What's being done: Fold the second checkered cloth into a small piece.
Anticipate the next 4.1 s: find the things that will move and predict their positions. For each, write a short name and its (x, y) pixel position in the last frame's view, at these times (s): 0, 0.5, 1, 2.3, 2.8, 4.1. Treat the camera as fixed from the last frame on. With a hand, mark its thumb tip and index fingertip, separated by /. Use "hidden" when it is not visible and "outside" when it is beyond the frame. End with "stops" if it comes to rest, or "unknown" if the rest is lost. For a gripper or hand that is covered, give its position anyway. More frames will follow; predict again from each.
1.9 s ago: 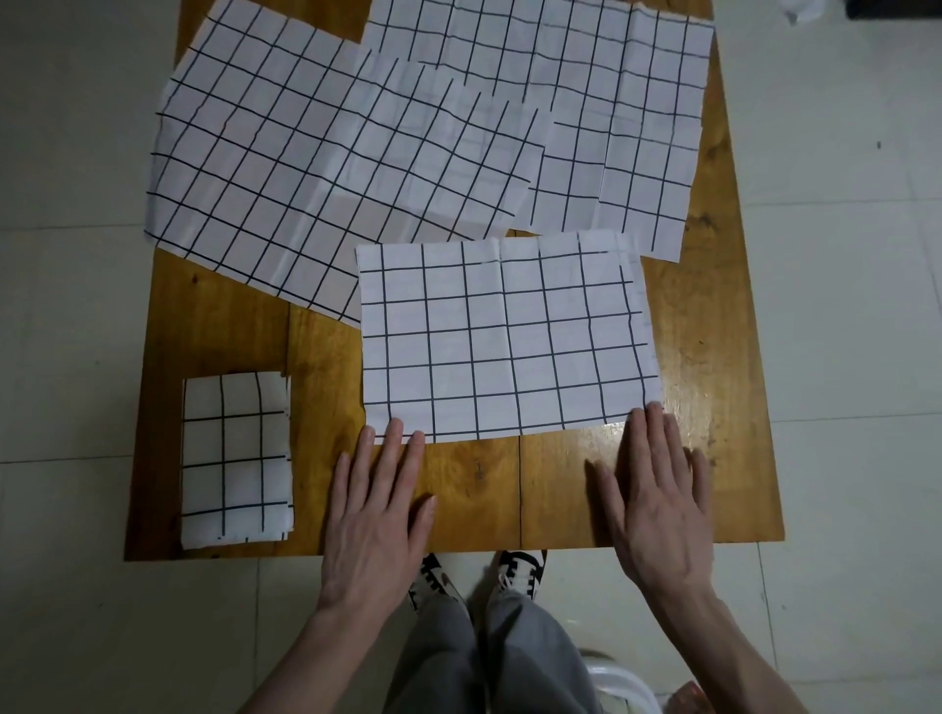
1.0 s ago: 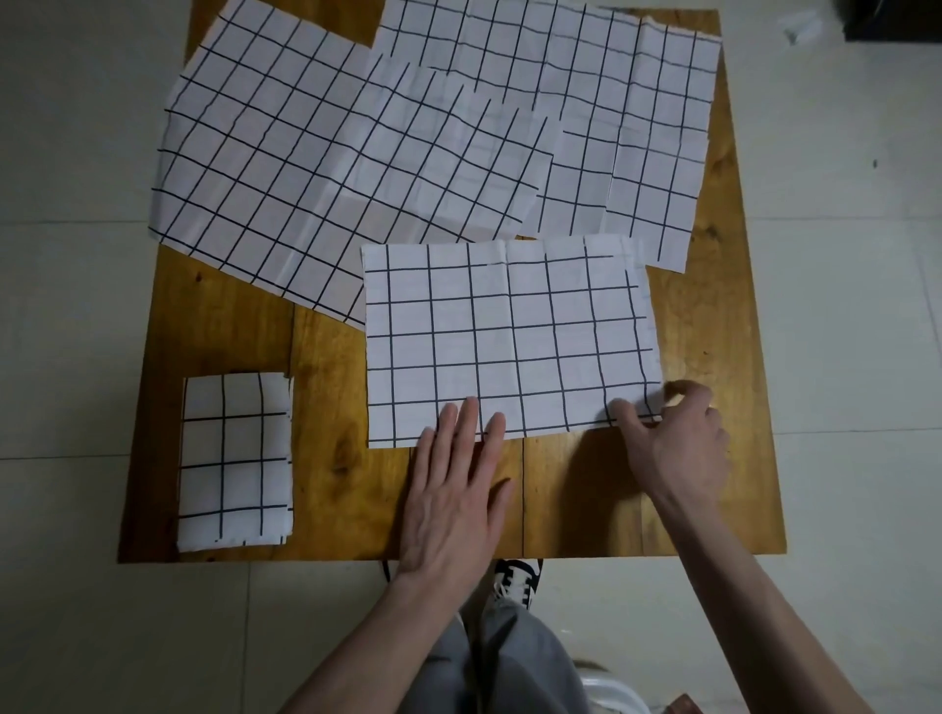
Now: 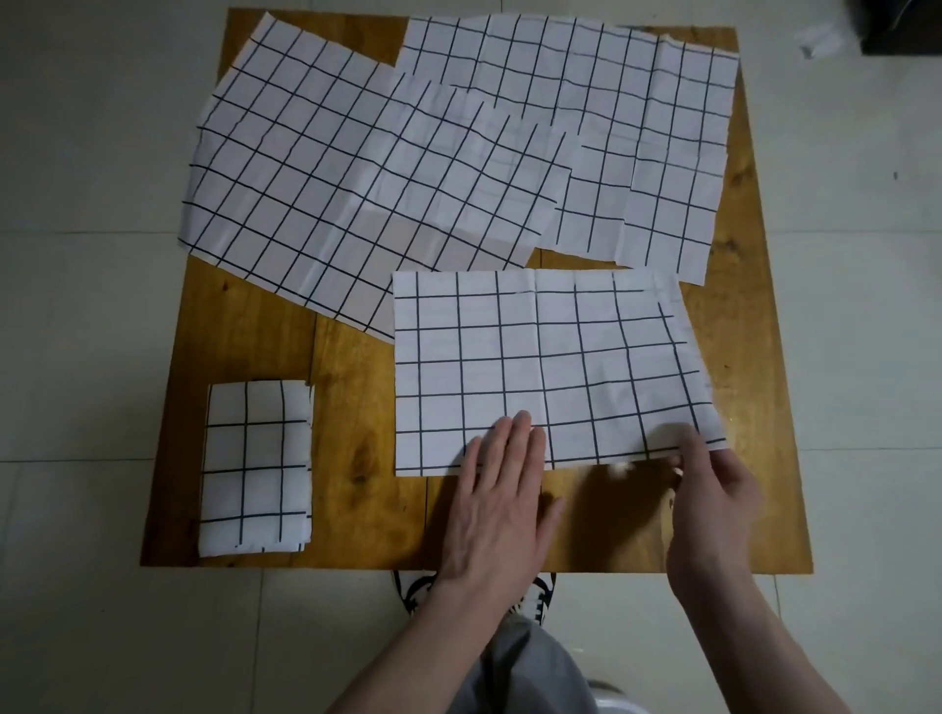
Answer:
white checkered cloth: (548, 369) (533, 356) (463, 350) (495, 356) stops
left hand: (560, 488)/(531, 428) (485, 471)/(456, 414) (444, 483)/(388, 411) (441, 463)/(419, 417) (469, 524)/(465, 449) (490, 503)/(463, 444)
right hand: (682, 428)/(660, 450) (606, 425)/(584, 391) (453, 442)/(443, 397) (517, 444)/(530, 396) (507, 493)/(496, 439) (578, 377)/(616, 345)

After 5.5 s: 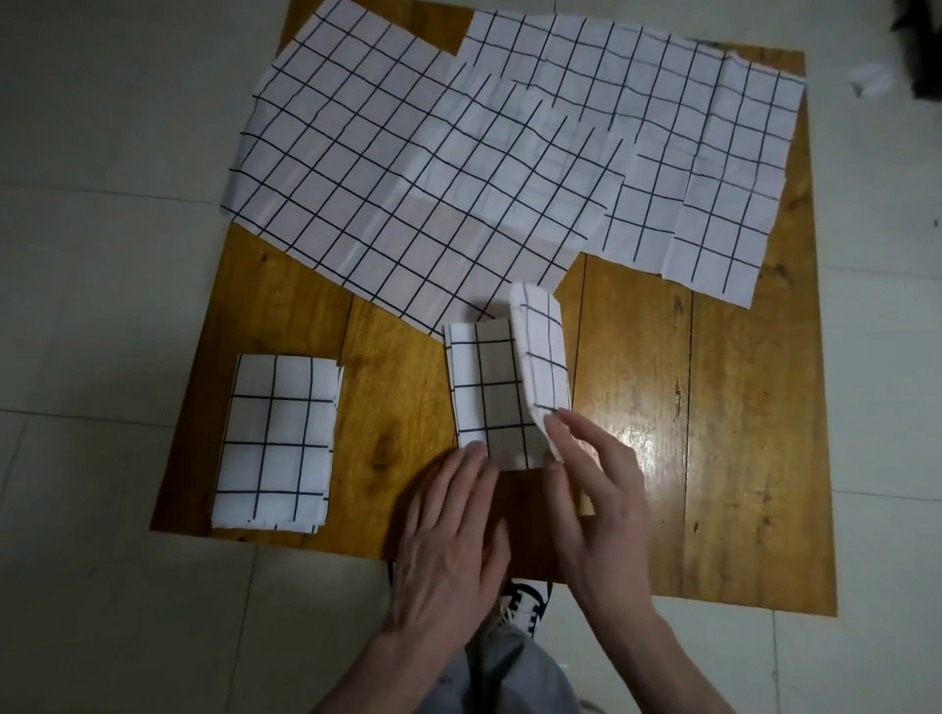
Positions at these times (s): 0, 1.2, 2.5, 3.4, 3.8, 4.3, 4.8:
white checkered cloth: (511, 383) (508, 401) (534, 405) (535, 406) (540, 429) (502, 462) (446, 464)
left hand: (499, 519)/(489, 459) (464, 492)/(454, 443) (489, 518)/(481, 456) (489, 517)/(480, 454) (492, 514)/(484, 453) (473, 479)/(448, 430) (421, 478)/(398, 422)
right hand: (559, 461)/(552, 417) (551, 461)/(530, 411) (507, 523)/(515, 464) (579, 513)/(599, 456) (573, 425)/(593, 374) (530, 471)/(553, 408) (462, 485)/(474, 422)

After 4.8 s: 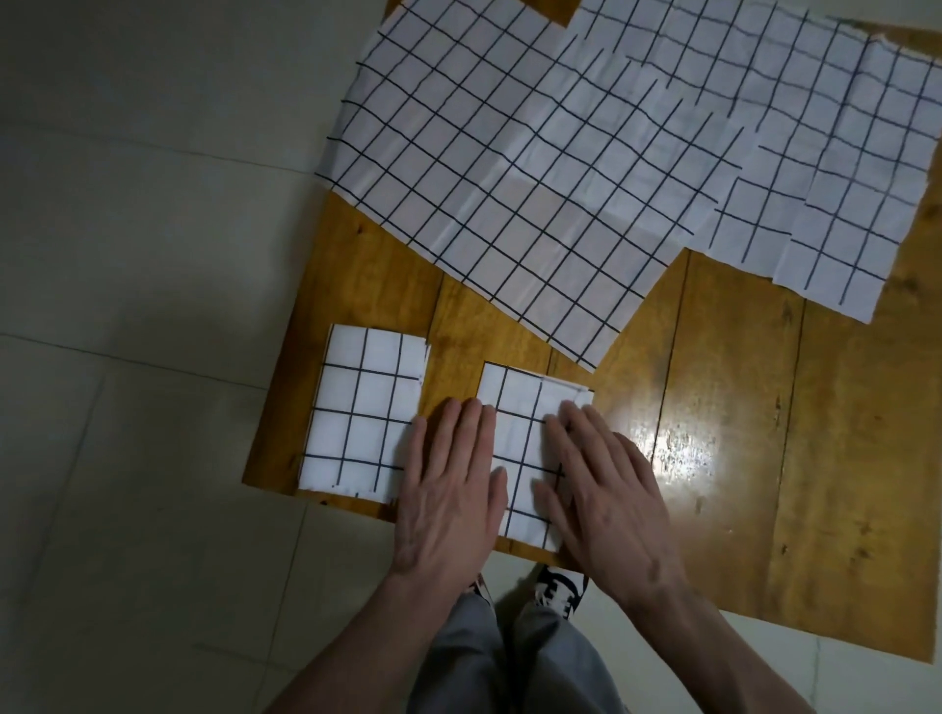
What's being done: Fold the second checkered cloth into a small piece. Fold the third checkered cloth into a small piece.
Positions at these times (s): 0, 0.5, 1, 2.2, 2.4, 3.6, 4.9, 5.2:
white checkered cloth: (525, 453) (507, 433) (510, 425) stops
left hand: (500, 465)/(480, 406) (482, 445)/(461, 389) (503, 445)/(482, 384) unknown
right hand: (543, 477)/(559, 415) (520, 455)/(541, 395) (546, 449)/(568, 375) unknown

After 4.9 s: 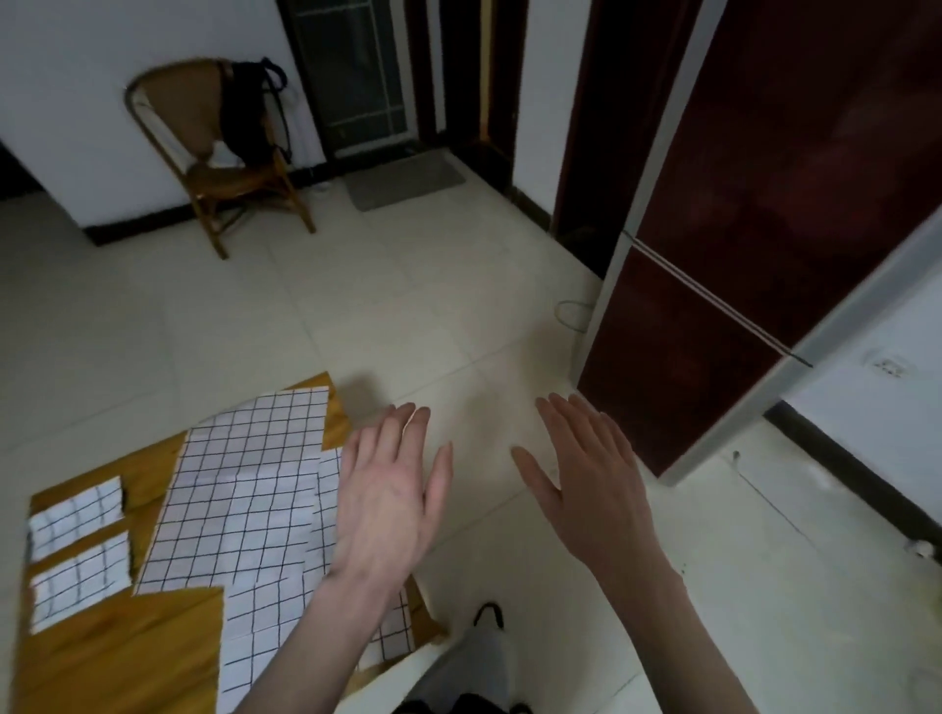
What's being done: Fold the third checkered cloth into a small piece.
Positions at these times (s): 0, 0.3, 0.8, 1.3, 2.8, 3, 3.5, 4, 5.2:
white checkered cloth: (243, 493) (243, 493) (243, 493) (243, 493) (243, 493) (246, 478) (260, 475) (279, 473) (254, 475)
left hand: (439, 446)/(418, 415) (385, 386)/(361, 370) (292, 324)/(262, 321) (226, 351)/(192, 361) (273, 451)/(258, 463) (287, 460)/(267, 473) (282, 481)/(265, 501) (285, 499)/(260, 509) (243, 509)/(242, 514)
right hand: (519, 448)/(544, 405) (453, 365)/(467, 332) (341, 291)/(347, 268) (248, 317)/(238, 296) (265, 441)/(239, 443) (274, 450)/(251, 455) (293, 462)/(274, 458) (301, 468)/(284, 471) (240, 444)/(237, 447)

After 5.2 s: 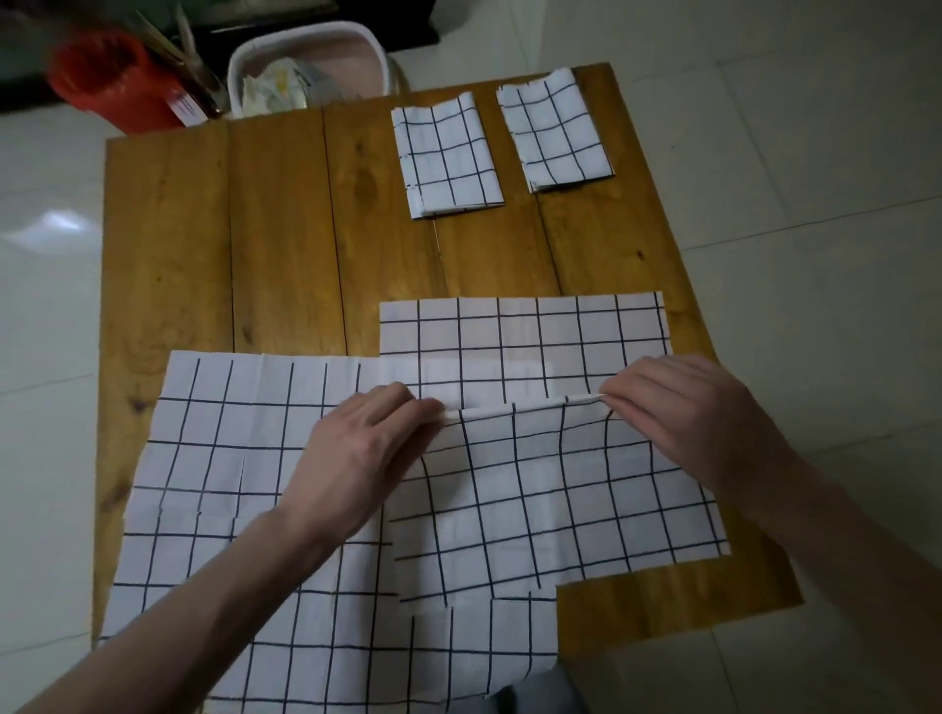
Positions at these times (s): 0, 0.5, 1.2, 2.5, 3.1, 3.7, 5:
white checkered cloth: (530, 427) (552, 284) (549, 391) (542, 391) (542, 391) (542, 391) (549, 384)
left hand: (437, 420)/(437, 410) (404, 261)/(402, 251) (415, 499)/(435, 484) (487, 555)/(468, 481) (488, 563)/(468, 481) (486, 561)/(469, 481) (566, 537)/(555, 471)
right hand: (613, 402)/(607, 393) (706, 262)/(710, 249) (632, 492)/(612, 465) (503, 551)/(523, 486) (554, 550)/(578, 483) (667, 533)/(701, 480) (678, 459)/(710, 458)

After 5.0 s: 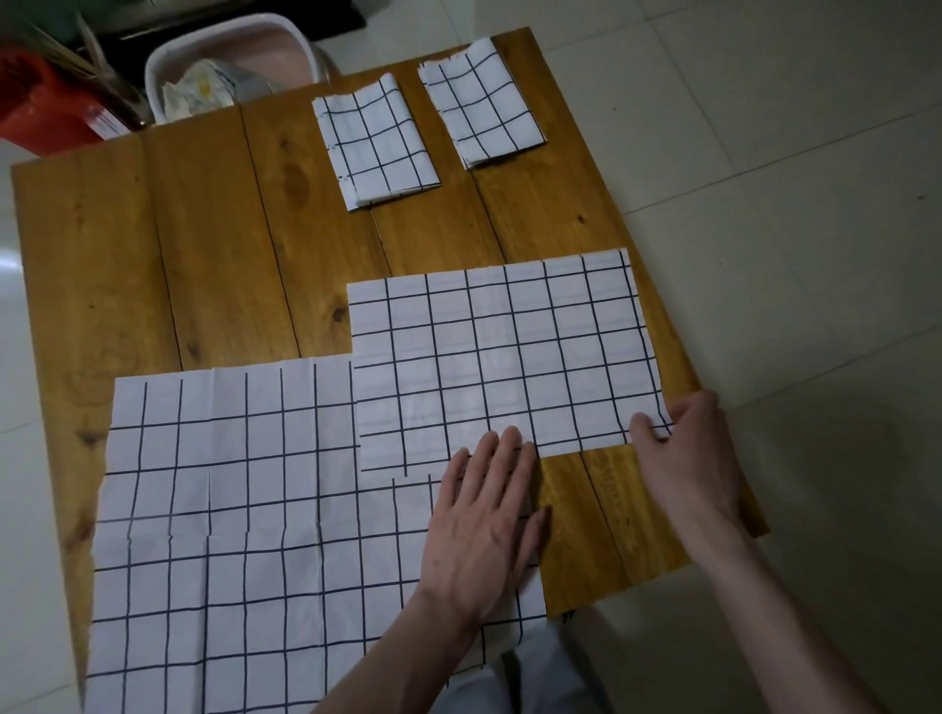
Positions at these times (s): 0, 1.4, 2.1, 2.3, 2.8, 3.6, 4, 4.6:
white checkered cloth: (503, 359) (418, 360) (407, 369) (410, 370) (421, 365) (462, 343) stops
left hand: (539, 505)/(522, 443) (391, 487)/(371, 437) (369, 489)/(357, 429) (368, 492)/(358, 440) (370, 456)/(347, 419) (437, 484)/(420, 431) (445, 471)/(421, 410) (450, 475)/(423, 413)
right hand: (637, 414)/(667, 409) (414, 437)/(424, 384) (357, 472)/(370, 418) (376, 453)/(384, 407) (503, 365)/(468, 338) (494, 423)/(499, 380) (440, 466)/(449, 406) (468, 470)/(471, 406)

